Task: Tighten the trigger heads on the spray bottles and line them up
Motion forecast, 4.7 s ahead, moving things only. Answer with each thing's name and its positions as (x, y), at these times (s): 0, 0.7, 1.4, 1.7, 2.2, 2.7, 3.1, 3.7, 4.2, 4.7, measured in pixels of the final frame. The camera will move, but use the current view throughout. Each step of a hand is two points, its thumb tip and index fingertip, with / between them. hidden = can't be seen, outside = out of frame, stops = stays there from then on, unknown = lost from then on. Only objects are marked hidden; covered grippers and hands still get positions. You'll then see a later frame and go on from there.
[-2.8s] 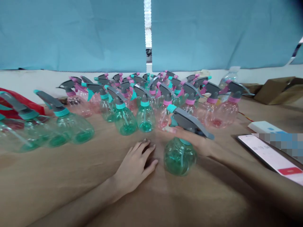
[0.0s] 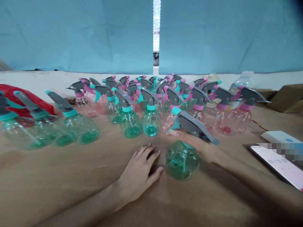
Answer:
green spray bottle with grey and teal trigger head: (184, 150) (182, 148) (182, 148) (183, 148) (184, 150) (185, 150) (184, 151) (185, 152) (184, 151) (185, 164)
right hand: (172, 133)/(167, 126) (171, 133)/(170, 124) (171, 132)/(165, 125) (171, 133)/(165, 121) (170, 133)/(166, 131) (170, 136)/(166, 127) (171, 137)/(167, 121) (172, 136)/(168, 126) (172, 136)/(165, 122) (172, 148)/(171, 145)

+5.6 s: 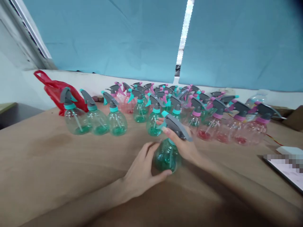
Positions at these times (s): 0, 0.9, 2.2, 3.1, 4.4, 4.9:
green spray bottle with grey and teal trigger head: (169, 147) (134, 121) (136, 116) stops
green spray bottle with grey and teal trigger head: (155, 118) (155, 118) (176, 152) (204, 153) (210, 152) (209, 153)
left hand: (169, 171)/(163, 144) (138, 129)/(130, 115) (184, 173)/(175, 143) (207, 180)/(198, 144) (197, 175)/(190, 150) (197, 175)/(191, 150)
right hand: (163, 130)/(159, 123) (152, 106)/(160, 100) (192, 138)/(193, 138) (210, 134)/(207, 127) (208, 136)/(203, 124) (207, 136)/(203, 127)

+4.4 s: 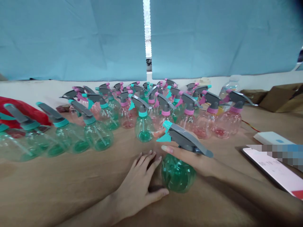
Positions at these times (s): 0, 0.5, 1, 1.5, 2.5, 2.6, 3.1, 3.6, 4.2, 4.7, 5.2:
left hand: (167, 192)/(162, 160) (167, 193)/(163, 160) (167, 190)/(163, 161) (166, 188)/(164, 161) stops
right hand: (164, 151)/(160, 135) (164, 150)/(160, 138) (165, 150)/(160, 139) (163, 149)/(158, 138) (166, 146)/(163, 146) (165, 147)/(161, 144) (165, 148)/(158, 134) (164, 152)/(156, 140) (166, 152)/(159, 136) (167, 154)/(161, 135) (167, 153)/(160, 134)

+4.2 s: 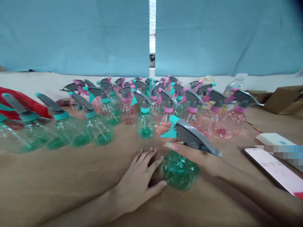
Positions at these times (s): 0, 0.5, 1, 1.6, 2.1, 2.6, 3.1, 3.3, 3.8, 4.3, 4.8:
right hand: (169, 148)/(162, 132) (170, 150)/(163, 131) (170, 149)/(163, 130) (169, 146)/(163, 140) unknown

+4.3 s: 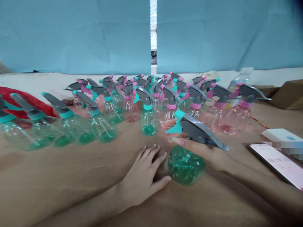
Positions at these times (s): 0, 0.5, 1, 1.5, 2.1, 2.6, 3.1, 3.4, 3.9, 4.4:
green spray bottle with grey and teal trigger head: (187, 154) (187, 154) (188, 154) (187, 154) (187, 154) (187, 154) (189, 155) (188, 156) (183, 157) (157, 158)
left hand: (170, 179)/(167, 154) (170, 180)/(167, 155) (170, 179)/(167, 155) (170, 180)/(167, 155) (170, 180)/(167, 155) (169, 179)/(167, 155) (169, 179)/(167, 155) (168, 179)/(166, 153) (173, 189)/(168, 151) (157, 187)/(152, 149)
right hand: (174, 141)/(167, 120) (174, 142)/(166, 121) (178, 140)/(171, 138) (175, 142)/(166, 130) (174, 141)/(167, 118) (175, 140)/(168, 120) (178, 136)/(175, 140) (176, 140)/(171, 133) (169, 143)/(163, 127) (141, 156)/(142, 136)

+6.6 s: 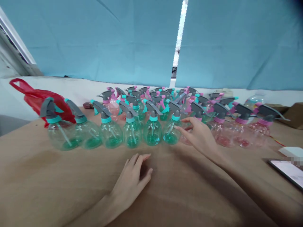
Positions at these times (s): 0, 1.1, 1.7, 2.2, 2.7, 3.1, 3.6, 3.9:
green spray bottle with grey and teal trigger head: (173, 125) (208, 174) (218, 167) (222, 162) (219, 161) stops
left hand: (148, 169)/(150, 159) (219, 213)/(204, 165) (228, 206)/(212, 156) (214, 195)/(197, 160) (209, 190)/(198, 161) (210, 190)/(198, 161) (209, 190)/(197, 162) (209, 189)/(196, 162)
right hand: (177, 127)/(181, 123) (221, 190)/(216, 162) (225, 149)/(222, 143) (220, 144)/(221, 146) (216, 145)/(206, 132) (210, 147)/(203, 132) (210, 148)/(204, 142) (209, 149)/(201, 134)

